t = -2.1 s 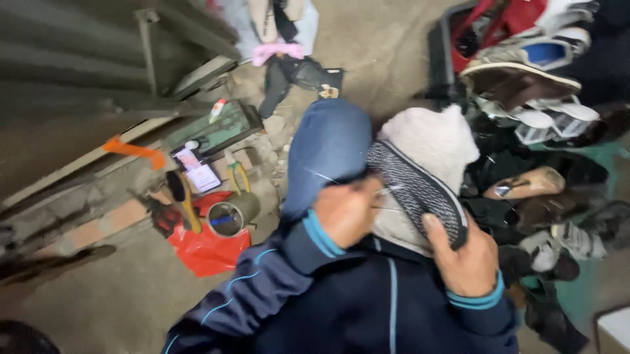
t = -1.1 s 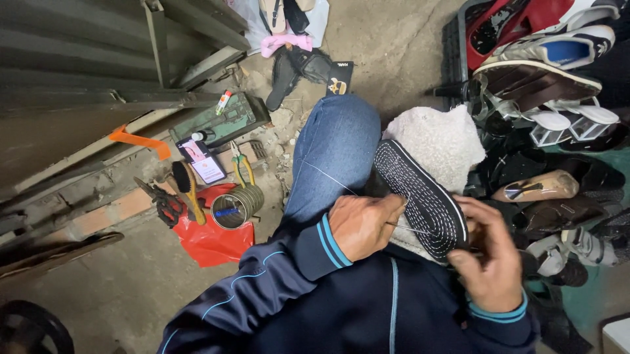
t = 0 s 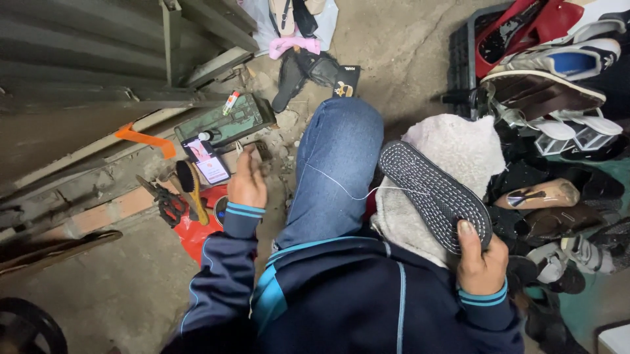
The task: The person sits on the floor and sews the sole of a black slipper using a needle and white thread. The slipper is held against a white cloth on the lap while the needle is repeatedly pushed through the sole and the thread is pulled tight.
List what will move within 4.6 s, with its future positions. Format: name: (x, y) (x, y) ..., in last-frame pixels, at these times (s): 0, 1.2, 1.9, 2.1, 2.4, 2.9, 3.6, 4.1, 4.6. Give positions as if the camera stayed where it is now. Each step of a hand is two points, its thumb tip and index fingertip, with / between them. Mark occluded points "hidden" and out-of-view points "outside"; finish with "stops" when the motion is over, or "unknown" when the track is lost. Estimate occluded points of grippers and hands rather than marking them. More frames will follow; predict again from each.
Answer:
sewing awl needle: (246, 149) hidden hidden (395, 204) (411, 217) (378, 161) (425, 210) stops
white thread: (350, 195) (350, 195) (350, 195) (350, 195) (361, 179) (513, 194) stops
left hand: (252, 172)/(253, 147) (240, 178)/(207, 162) (315, 131)/(317, 126) (414, 194)/(420, 179) (417, 206)/(412, 205) (369, 175)/(380, 156) (409, 224)/(423, 210) stops
right hand: (465, 225)/(460, 236) (477, 226)/(472, 225) (460, 217)/(460, 237) (464, 219)/(463, 239) (467, 225)/(462, 241) (463, 225)/(458, 236) (471, 225)/(467, 243) stops

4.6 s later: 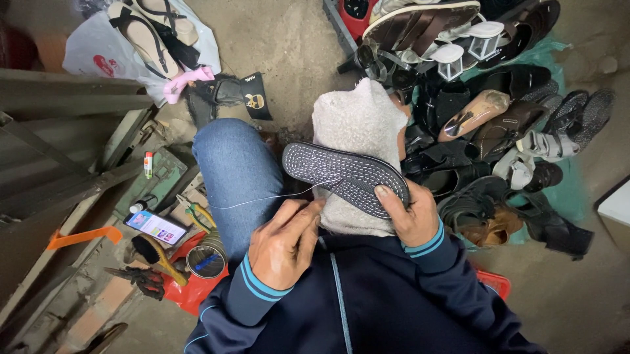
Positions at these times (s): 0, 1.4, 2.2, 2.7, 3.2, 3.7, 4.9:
black slipper with white-dashed sole: (346, 177) (346, 181) (303, 199) (303, 200) (307, 202) (308, 199) (333, 185)
sewing awl needle: (324, 198) (328, 187) hidden hidden hidden (287, 198) (311, 201)
white thread: (278, 197) (278, 197) (332, 179) (340, 178) (321, 195) (318, 193) (287, 190)
left hand: (313, 221)/(321, 200) (310, 195)/(333, 186) (286, 193)/(287, 203) (288, 194)/(284, 205) (291, 195)/(287, 207) (299, 205)/(280, 202) (310, 200)/(310, 196)
right hand: (381, 189)/(392, 207) (354, 206)/(370, 196) (327, 190)/(324, 173) (354, 170)/(359, 162) (339, 212)/(330, 212) (325, 199)/(316, 172) (342, 203)/(343, 187)

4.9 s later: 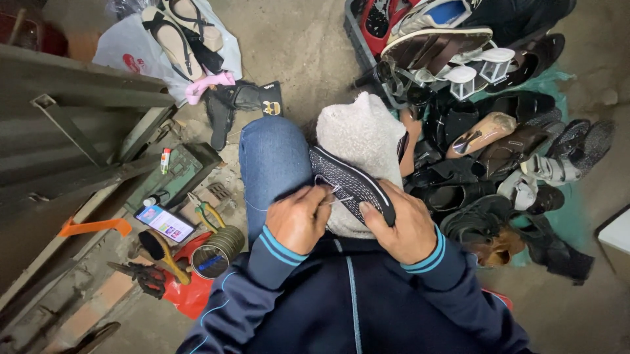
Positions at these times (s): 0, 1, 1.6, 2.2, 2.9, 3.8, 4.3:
sewing awl needle: (330, 202) (337, 205) hidden hidden (349, 230) (352, 228) (339, 194)
white thread: (323, 181) (335, 193) (316, 206) (269, 199) (276, 198) (277, 200) (275, 193)
left hand: (329, 200)/(329, 197) (336, 199)/(333, 194) (272, 236)/(264, 245) (332, 214)/(337, 206) (337, 217)/(345, 207) (340, 217)/(349, 204) (327, 216)/(335, 197)
right hand: (362, 204)/(361, 190) (369, 195)/(372, 207) (369, 202)/(368, 189) (368, 199)/(369, 200) (422, 208)/(409, 203) (376, 200)/(379, 210) (391, 190)/(388, 204)

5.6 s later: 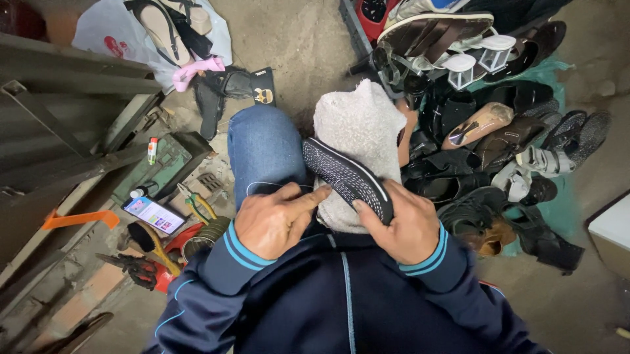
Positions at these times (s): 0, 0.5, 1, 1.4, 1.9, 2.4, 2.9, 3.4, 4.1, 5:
black slipper with white-dashed sole: (348, 181) (339, 184) (327, 195) (327, 195) (328, 197) (318, 201) (329, 193) (344, 187) stops
sewing awl needle: (329, 191) hidden hidden hidden (295, 201) (276, 212) (289, 210) (334, 250) hidden (342, 229)
white thread: (262, 184) (262, 184) (262, 184) (337, 187) (276, 183) (291, 199) (302, 197) (269, 190) (278, 203) (271, 197)
left hand: (307, 205)/(328, 193) (314, 198)/(330, 190) (315, 196)/(313, 193) (313, 195)/(310, 198) (313, 210)/(278, 211) (287, 213)/(274, 231) (305, 209)/(294, 187) (334, 234)/(330, 236) (316, 234)/(324, 231) (338, 212)/(345, 204)
right hand: (356, 202)/(370, 199) (351, 211)/(367, 201) (353, 189)/(348, 185) (351, 193)/(340, 184) (351, 197)/(343, 161) (361, 225)/(363, 230) (327, 229)/(341, 175) (356, 205)/(362, 206) (359, 203)/(366, 191) (359, 215)/(362, 194)

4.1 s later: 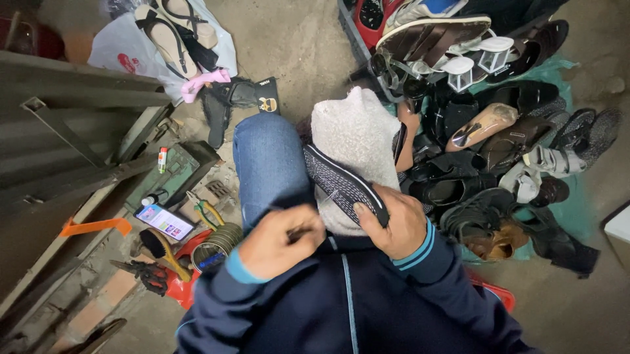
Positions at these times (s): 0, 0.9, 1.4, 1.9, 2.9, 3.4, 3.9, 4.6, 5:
black slipper with white-dashed sole: (345, 186) (345, 187) (344, 190) (345, 191) (353, 181) (353, 180) (356, 179) (341, 188) (333, 197)
sewing awl needle: hidden (341, 231) (343, 237) (345, 243) (324, 189) (339, 199) (340, 199) hidden hidden
white thread: (279, 207) (274, 202) (274, 203) (276, 203) (259, 198) stops
left hand: (316, 236)/(323, 233) (337, 215)/(344, 207) (338, 215)/(340, 208) (338, 217)/(345, 208) (312, 215)/(322, 190) (329, 219)/(342, 204) (323, 221)/(339, 206) (318, 209)/(337, 190) (313, 211)/(320, 200)
right hand: (358, 206)/(365, 194) (359, 217)/(361, 197) (470, 176)/(459, 199) (367, 241)/(366, 208) (377, 196)/(384, 186) (378, 195)/(384, 185) (376, 193)/(385, 191) (350, 215)/(374, 208) (358, 192)/(362, 164)

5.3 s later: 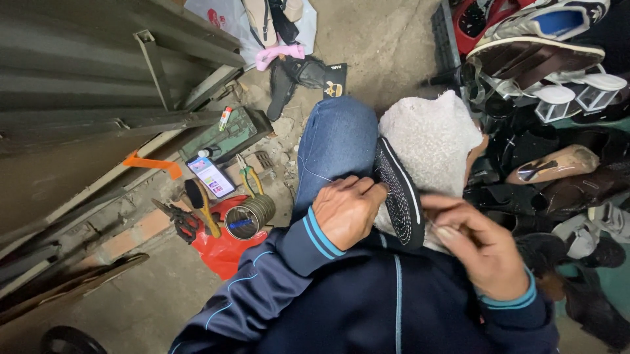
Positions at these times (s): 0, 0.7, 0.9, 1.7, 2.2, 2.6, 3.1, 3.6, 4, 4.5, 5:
black slipper with white-dashed sole: (400, 193) (396, 192) (398, 193) (387, 198) (396, 196) (407, 182) (462, 191) (515, 273) (504, 306) (478, 278) (446, 284)
sewing awl needle: hidden hidden hidden (328, 203) (355, 205) (379, 208) (428, 240) (473, 299) (414, 325) (279, 320) (237, 260)
white thread: (311, 171) (311, 171) (311, 171) (348, 192) (323, 178) (305, 186) (336, 174) (369, 199) (461, 297) (374, 270) (351, 236)
left hand: (380, 199)/(381, 196) (383, 196)/(377, 199) (382, 195)/(377, 197) (336, 209)/(312, 214) (370, 207)/(376, 206) (391, 207)/(391, 193) (444, 227)/(411, 225) (499, 288)/(500, 273) (434, 341)/(432, 350) (317, 325)/(313, 324) (271, 260)/(270, 265)
right hand: (439, 229)/(432, 228) (421, 198)/(409, 180) (417, 207)/(407, 184) (423, 234)/(414, 237) (394, 226)/(415, 184) (414, 204)/(420, 212) (462, 233)/(463, 243) (507, 324)/(509, 310) (494, 348)/(497, 344) (484, 323)/(487, 296) (451, 323)/(463, 301)

